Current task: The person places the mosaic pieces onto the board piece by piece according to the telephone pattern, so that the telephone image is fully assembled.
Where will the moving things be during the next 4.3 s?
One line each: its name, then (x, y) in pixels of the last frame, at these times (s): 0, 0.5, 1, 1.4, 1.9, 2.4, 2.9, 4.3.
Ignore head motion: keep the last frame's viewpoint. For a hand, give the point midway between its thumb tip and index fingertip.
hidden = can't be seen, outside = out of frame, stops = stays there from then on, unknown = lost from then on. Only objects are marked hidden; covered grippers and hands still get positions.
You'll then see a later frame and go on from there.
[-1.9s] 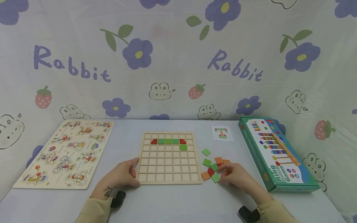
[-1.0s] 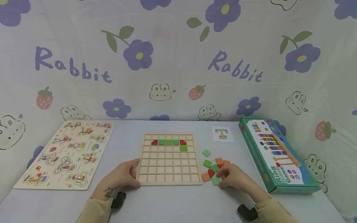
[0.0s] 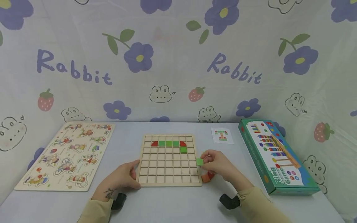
light green square tile: (200, 162) (170, 148) (158, 148) (155, 150) stops
right hand: (202, 159) (174, 145) (164, 145) (162, 145) (160, 146) (166, 142) (195, 143) (226, 162)

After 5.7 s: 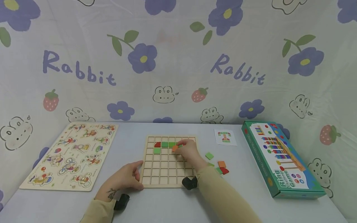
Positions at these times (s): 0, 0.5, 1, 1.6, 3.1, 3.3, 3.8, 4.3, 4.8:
orange square tile: (221, 164) (221, 164) (221, 164) (221, 164) (222, 162) (220, 154) (198, 143) (179, 149) (172, 155)
right hand: (179, 144) (177, 146) (181, 139) (217, 148) (222, 158) (220, 151) (200, 142) (183, 145) (176, 151)

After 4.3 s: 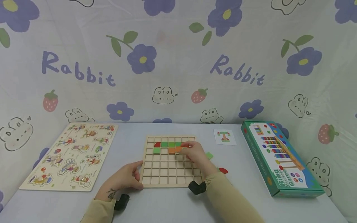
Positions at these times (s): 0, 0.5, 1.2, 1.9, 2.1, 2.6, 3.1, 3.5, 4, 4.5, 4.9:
orange square tile: (178, 149) (172, 155) stops
orange square tile: (208, 180) (208, 180) (208, 180) (208, 180) (208, 180) (208, 180) (208, 180) (203, 165) (183, 160) (175, 163) (173, 163)
right hand: (183, 145) (176, 151) (176, 151) (199, 151) (204, 158) (210, 173) (210, 175) (204, 162) (187, 156) (178, 158) (176, 158)

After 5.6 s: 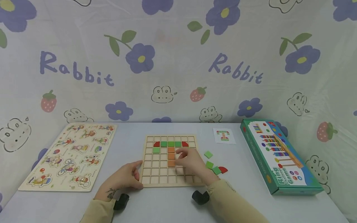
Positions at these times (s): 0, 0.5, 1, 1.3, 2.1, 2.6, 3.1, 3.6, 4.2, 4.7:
red quarter-circle tile: (223, 170) (223, 170) (223, 170) (222, 169) (215, 160) (186, 157) (179, 162) stops
right hand: (179, 153) (204, 151) (221, 160) (221, 164) (214, 156) (190, 152) (183, 156) (182, 158) (184, 154) (205, 163)

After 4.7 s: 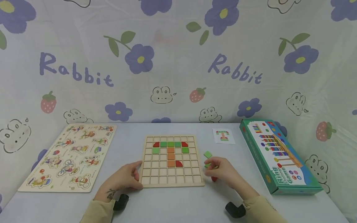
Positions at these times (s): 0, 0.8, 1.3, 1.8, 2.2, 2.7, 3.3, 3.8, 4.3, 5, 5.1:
red quarter-circle tile: (214, 178) (213, 177) (215, 180) (203, 172) (175, 157) (162, 163) stops
right hand: (205, 163) (211, 171) (215, 174) (205, 167) (180, 153) (167, 158) (167, 160) (174, 153) (208, 156) (216, 165) (216, 166)

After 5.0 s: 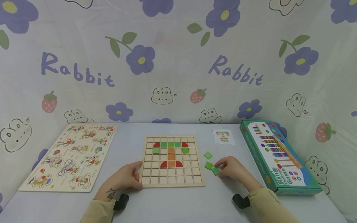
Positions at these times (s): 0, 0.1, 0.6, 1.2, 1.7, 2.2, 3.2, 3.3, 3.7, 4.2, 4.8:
green square tile: (216, 171) (216, 171) (205, 157) (183, 165) (181, 170) stops
green square tile: (209, 165) (209, 165) (209, 165) (209, 165) (209, 165) (209, 165) (208, 165) (208, 165) (209, 166) (205, 158) (179, 161)
right hand: (216, 166) (216, 166) (206, 156) (186, 161) (183, 165) (183, 166) (211, 160) (211, 161) (210, 163) (206, 156) (182, 156)

